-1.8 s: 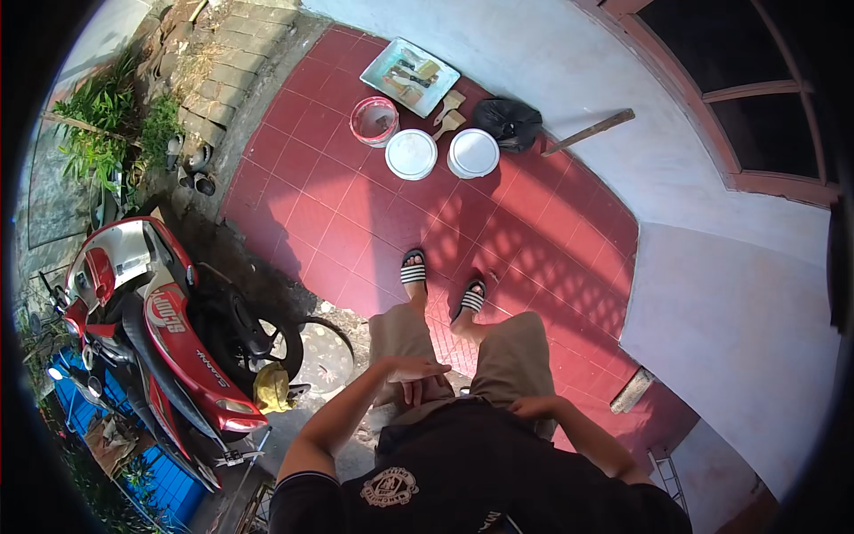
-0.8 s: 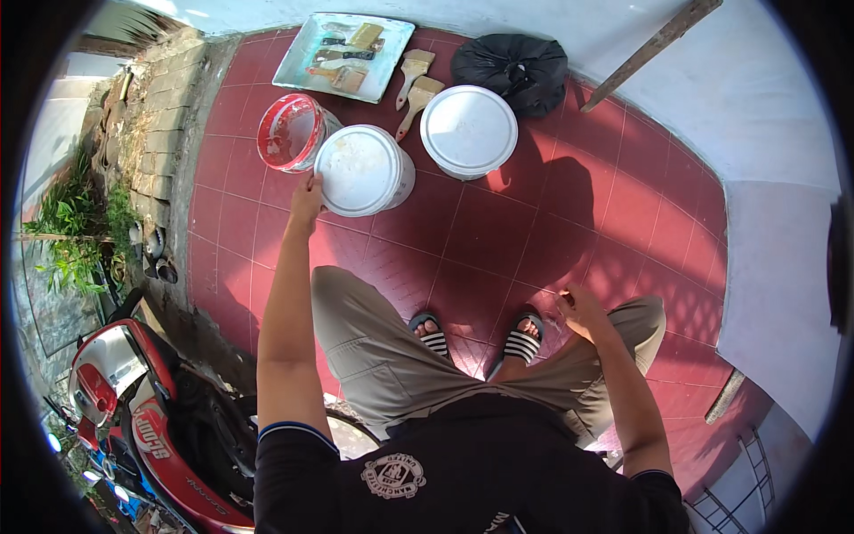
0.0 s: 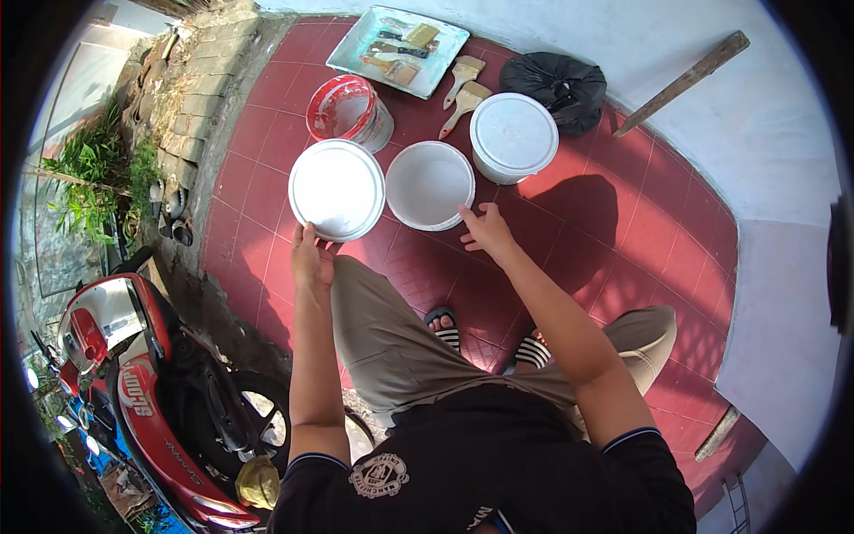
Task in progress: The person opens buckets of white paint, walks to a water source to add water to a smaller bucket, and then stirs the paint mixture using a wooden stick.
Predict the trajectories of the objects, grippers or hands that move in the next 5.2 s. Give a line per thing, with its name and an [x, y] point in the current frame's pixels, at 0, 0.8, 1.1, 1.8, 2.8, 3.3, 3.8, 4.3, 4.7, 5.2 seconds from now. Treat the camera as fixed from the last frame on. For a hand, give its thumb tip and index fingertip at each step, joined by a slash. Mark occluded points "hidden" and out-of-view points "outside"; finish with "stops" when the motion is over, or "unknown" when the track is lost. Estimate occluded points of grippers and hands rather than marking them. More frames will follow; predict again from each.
small white paint bucket: [430, 186] [465, 227] [509, 238] [517, 244] [529, 254] stops
small white bucket lid: [336, 190] [330, 228] [339, 222] [368, 215] [416, 162] [416, 189] stops
large white paint bucket: [508, 151] [508, 151] [508, 151] [508, 151] [508, 151] [508, 151] [508, 151] [522, 137] [528, 153] [518, 141]
large white bucket lid: [514, 133] [514, 133] [514, 133] [514, 133] [514, 133] [514, 133] [516, 132] [415, 83] [379, 125] [380, 133]
left hand: [312, 220]/[314, 211] [315, 250]/[316, 245] [322, 242]/[326, 241] [345, 233]/[351, 231] [402, 176]/[407, 165] [444, 195]/[440, 191] [477, 118]/[465, 113] [360, 103]/[359, 100] [335, 151]/[336, 148] [338, 156]/[337, 152]
right hand: [462, 206]/[477, 207] [498, 257]/[499, 240] [537, 267]/[537, 255] [545, 266]/[546, 260] [554, 275]/[555, 278] [565, 252]/[568, 261] [540, 154]/[546, 156] [542, 156]/[545, 151] [551, 180]/[553, 171] [539, 161]/[543, 156]

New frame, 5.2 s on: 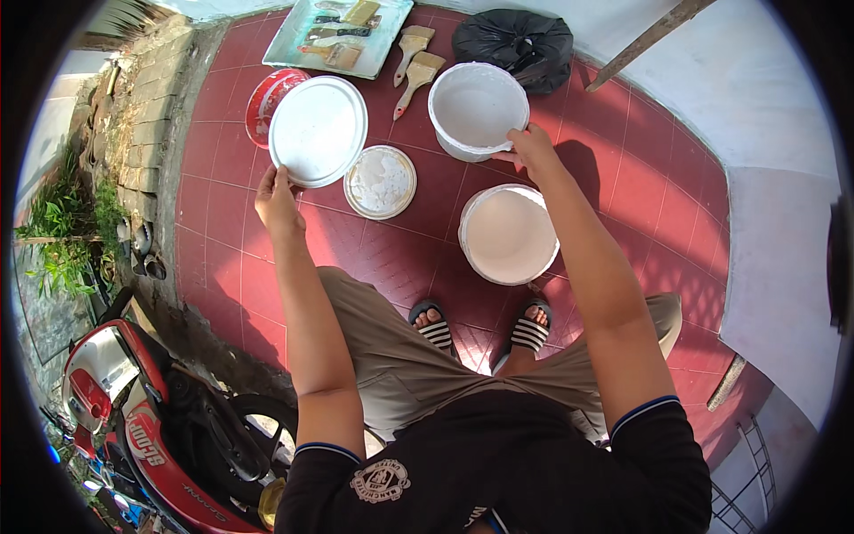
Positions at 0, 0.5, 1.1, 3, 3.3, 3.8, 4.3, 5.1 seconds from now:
large white bucket lid: [318, 131] [419, 115] [479, 107] stops
wide paintbrush with pale red-tipped handle: [419, 76] [419, 76] [419, 76] [419, 76] [419, 76] [390, 78] [428, 166] [448, 232]
left hand: [281, 164]/[280, 159] [372, 125]/[368, 119] [434, 105]/[424, 100] [417, 141]/[406, 129] [418, 117]/[402, 102] [407, 117]/[416, 120] [421, 220]/[438, 209] [433, 130]/[448, 168]
right hand: [505, 129]/[508, 122] [569, 183]/[570, 180] [547, 250]/[551, 232] [598, 241]/[594, 239] [611, 299]/[609, 303] [591, 253]/[588, 247] [460, 188]/[457, 199] [493, 228]/[500, 245]

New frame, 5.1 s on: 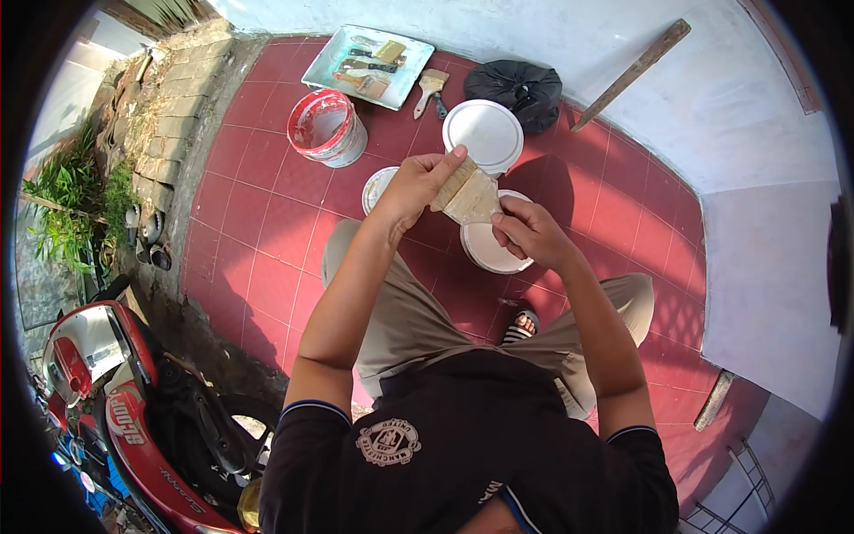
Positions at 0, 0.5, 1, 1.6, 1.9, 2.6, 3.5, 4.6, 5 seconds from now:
small white paint bucket: [495, 238] [503, 233] [503, 231] [501, 231] [513, 235] [522, 236] [530, 238] [528, 288] [329, 483]
wide paintbrush with pale red-tipped handle: [471, 198] [592, 209] [576, 220] [583, 220] [565, 220] [574, 226] [581, 235] [603, 193] [555, 116]
left hand: [459, 142]/[465, 173] [459, 216]/[454, 221] [460, 216]/[460, 224] [458, 216]/[456, 223] [480, 220]/[476, 224] [495, 230]/[491, 225] [505, 236]/[501, 221] [488, 311]/[459, 305] [307, 471]/[287, 453]
right hand: [496, 215]/[501, 228] [585, 218]/[585, 224] [583, 229]/[585, 237] [573, 228]/[575, 235] [554, 226]/[554, 232] [567, 222]/[557, 237] [574, 231]/[563, 250] [586, 211]/[578, 220] [546, 154]/[535, 176]

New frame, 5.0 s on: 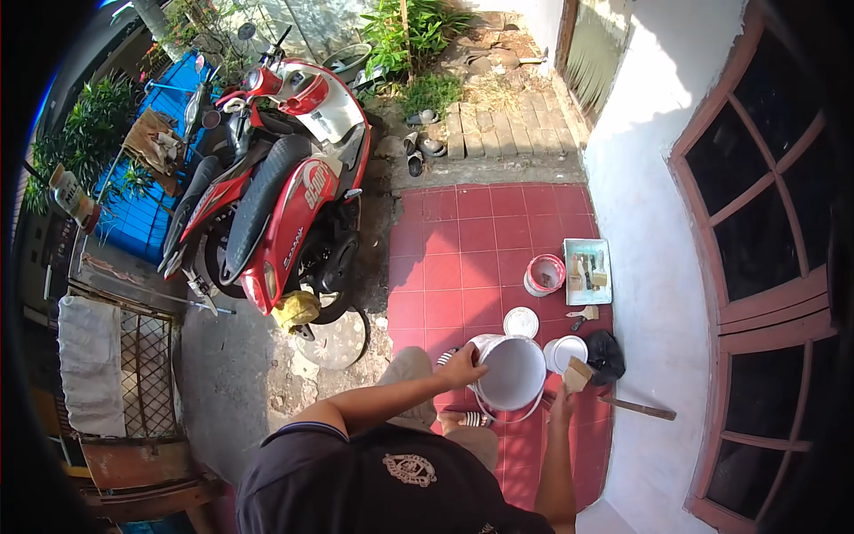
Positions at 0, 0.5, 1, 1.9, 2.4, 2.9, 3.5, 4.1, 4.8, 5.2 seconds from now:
small white paint bucket: [507, 371] [422, 272] [359, 200] [361, 114] [370, 70] [355, 42] [337, 39] [331, 33] [344, 46] [349, 45]
wide paintbrush with pale red-tipped handle: [575, 378] [573, 397] [565, 312] [491, 97] [481, 60] [425, 23] [414, 9] outside [354, 21] [350, 29]
left hand: [485, 364]/[474, 355] [397, 273]/[386, 278] [340, 209]/[334, 217] [347, 120]/[344, 128] [357, 78]/[354, 83] [343, 48]/[342, 50] [326, 40]/[326, 42] [322, 33]/[322, 36] [338, 47]/[336, 50] [344, 46]/[342, 50]
right hand: [563, 380]/[558, 381] [561, 392]/[559, 399] [548, 313]/[553, 320] [487, 103]/[492, 107] [476, 65]/[482, 67] [422, 27]/[424, 29] [408, 12]/[411, 14] [402, 1]/[405, 2] [354, 25]/[359, 23] [350, 33]/[355, 30]

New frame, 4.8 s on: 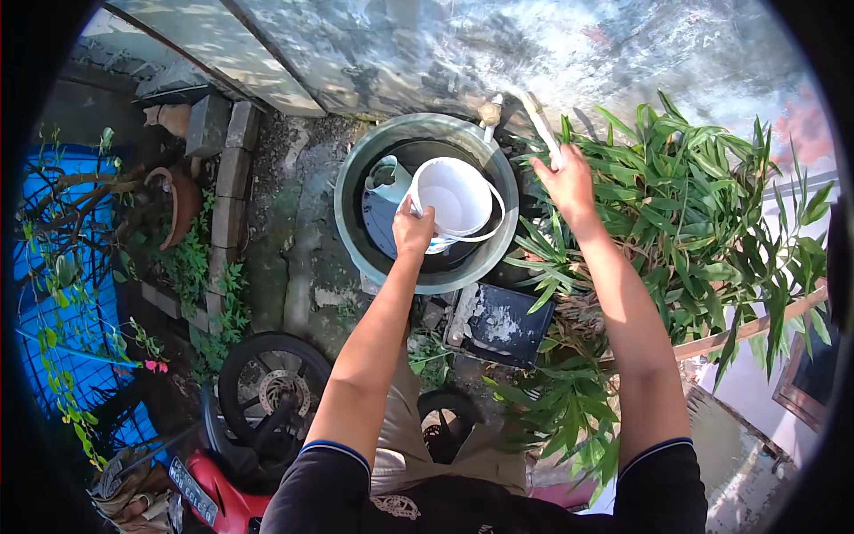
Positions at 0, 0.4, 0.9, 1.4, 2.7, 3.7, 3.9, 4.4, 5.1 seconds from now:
small white paint bucket: [450, 200] [466, 177] [472, 168] [473, 171] [418, 217] [310, 263] [309, 265] [316, 256] [330, 244]
wide paintbrush with pale red-tipped handle: [540, 124] [483, 86] [475, 100] [472, 117] [469, 90] [404, 143] [410, 148] [420, 149] [426, 134]
left hand: [430, 207]/[413, 194] [446, 180]/[430, 170] [453, 168]/[436, 161] [455, 170]/[439, 161] [398, 242]/[380, 230] [299, 295]/[289, 289] [301, 295]/[291, 289] [306, 285]/[292, 279] [321, 276]/[302, 265]
right hand: [534, 159]/[556, 161] [482, 118]/[505, 108] [498, 115]/[504, 100] [507, 120]/[497, 112] [482, 107]/[504, 106] [399, 166]/[417, 164] [410, 174]/[422, 170] [423, 176]/[432, 176] [424, 158]/[433, 151]

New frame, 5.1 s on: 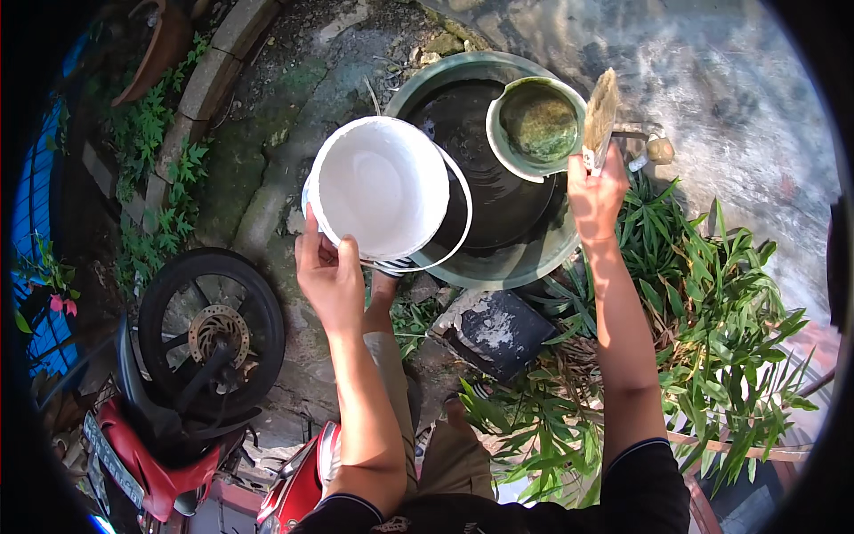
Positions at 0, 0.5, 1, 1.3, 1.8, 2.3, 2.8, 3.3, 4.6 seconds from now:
small white paint bucket: [376, 188] [439, 196] [449, 202] [457, 206] [468, 209] [468, 205] [468, 200] [467, 198] [416, 187]
wide paintbrush with pale red-tipped handle: [599, 123] [633, 164] [661, 213] [670, 240] [657, 254] [646, 236] [647, 235] [652, 286] [614, 150]
green plastic water dipper: [538, 127] [561, 129] [587, 131] [597, 142] [600, 152] [585, 154] [589, 161] [604, 167] [561, 142]
left hand: [342, 235]/[314, 204] [408, 239]/[375, 198] [420, 244]/[387, 203] [425, 247]/[391, 205] [436, 249]/[401, 205] [430, 248]/[403, 205] [436, 241]/[404, 198] [428, 241]/[402, 201] [370, 235]/[346, 197]
right hand: [578, 147]/[595, 148] [607, 158]/[624, 145] [623, 167]/[651, 159] [650, 175]/[656, 210] [649, 184]/[654, 220] [628, 188]/[633, 190] [630, 194]/[631, 215] [646, 201]/[645, 237] [582, 172]/[586, 179]

